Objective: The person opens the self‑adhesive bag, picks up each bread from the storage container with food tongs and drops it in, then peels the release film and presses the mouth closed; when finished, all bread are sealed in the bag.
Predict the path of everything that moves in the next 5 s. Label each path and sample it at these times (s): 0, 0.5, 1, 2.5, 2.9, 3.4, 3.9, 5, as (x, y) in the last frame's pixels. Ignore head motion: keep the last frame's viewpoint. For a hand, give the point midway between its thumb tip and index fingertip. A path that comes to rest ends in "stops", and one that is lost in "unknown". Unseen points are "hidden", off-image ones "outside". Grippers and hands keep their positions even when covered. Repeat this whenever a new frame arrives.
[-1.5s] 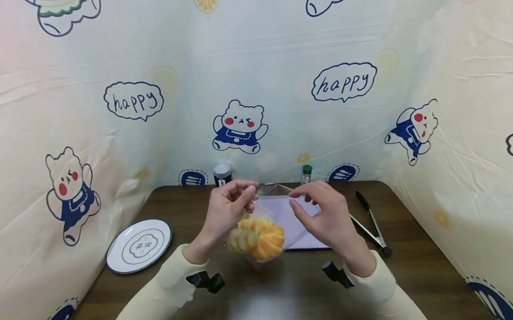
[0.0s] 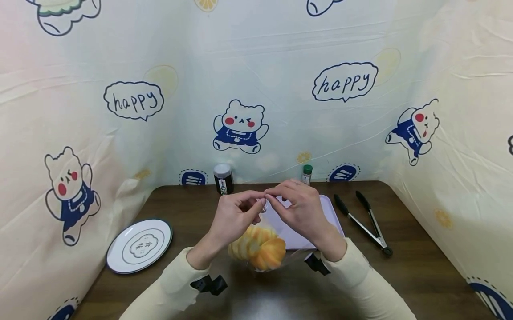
clear plastic bag with bread: (261, 238) (263, 238) (268, 238) (261, 232) (257, 228) (254, 224) (255, 221) (241, 226)
thin clear release film strip: hidden hidden hidden (298, 182) (308, 178) (325, 179) (335, 179) (368, 205)
left hand: (260, 200) (262, 202) (264, 202) (247, 196) (241, 193) (235, 190) (232, 190) (225, 188)
right hand: (258, 197) (261, 196) (265, 195) (304, 173) (320, 167) (343, 162) (361, 164) (371, 178)

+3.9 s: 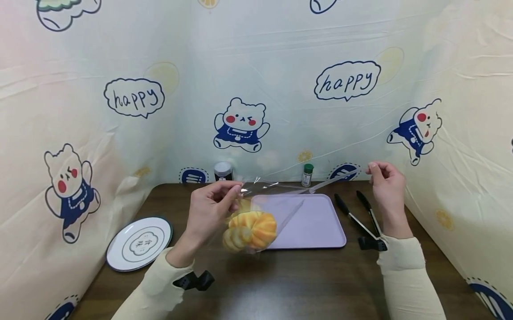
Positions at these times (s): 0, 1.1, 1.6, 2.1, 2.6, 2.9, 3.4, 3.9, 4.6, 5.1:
clear plastic bag with bread: (256, 220) (242, 225) (241, 226) (246, 223) (244, 226) (245, 224) stops
thin clear release film strip: (337, 179) (369, 205) (360, 220) (361, 235) (362, 238) (363, 240) (358, 232) (336, 214) (352, 233) (354, 234)
right hand: (362, 164) (372, 178) (352, 204) (353, 212) (356, 214) (356, 211) (348, 198) (327, 193) (350, 205) (357, 206)

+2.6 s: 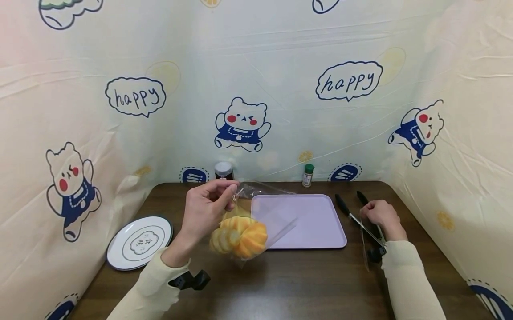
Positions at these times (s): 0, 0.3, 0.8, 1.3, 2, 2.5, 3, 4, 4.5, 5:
clear plastic bag with bread: (244, 226) (246, 224) (247, 224) (249, 223) (248, 224) (249, 224) (248, 224) (251, 221) (256, 220) (269, 219)
thin clear release film strip: (363, 238) (363, 241) (359, 233) (337, 215) (352, 233) (355, 234) (357, 233) (366, 219) stops
right hand: (356, 214) (357, 211) (349, 198) (328, 194) (350, 205) (358, 206) (354, 195) (287, 213) (288, 205) (302, 193)

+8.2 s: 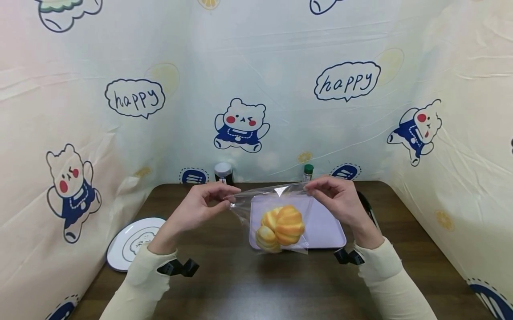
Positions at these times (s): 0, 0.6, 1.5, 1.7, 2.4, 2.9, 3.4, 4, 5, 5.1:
clear plastic bag with bread: (279, 220) (297, 223) (294, 233) (293, 231) (296, 225) (297, 223) (299, 219) (302, 219) (292, 227) (290, 227)
left hand: (227, 198) (253, 196) (278, 210) (275, 211) (258, 212) (252, 216) (244, 215) (244, 217) (257, 209) (253, 209)
right hand: (303, 191) (298, 194) (291, 200) (292, 198) (303, 192) (305, 190) (313, 185) (315, 184) (299, 193) (298, 194)

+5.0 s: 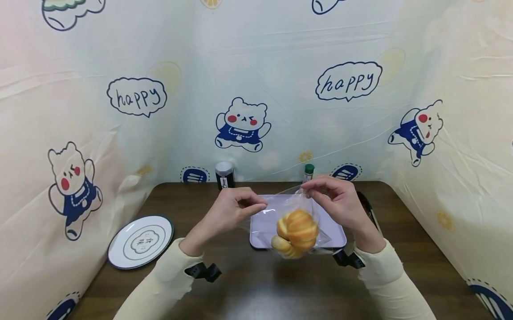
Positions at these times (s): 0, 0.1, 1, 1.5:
clear plastic bag with bread: (293, 226) (291, 226) (242, 235) (230, 234)
left hand: (258, 208) (255, 207) (229, 211) (214, 204)
right hand: (300, 193) (299, 193) (289, 201) (292, 201)

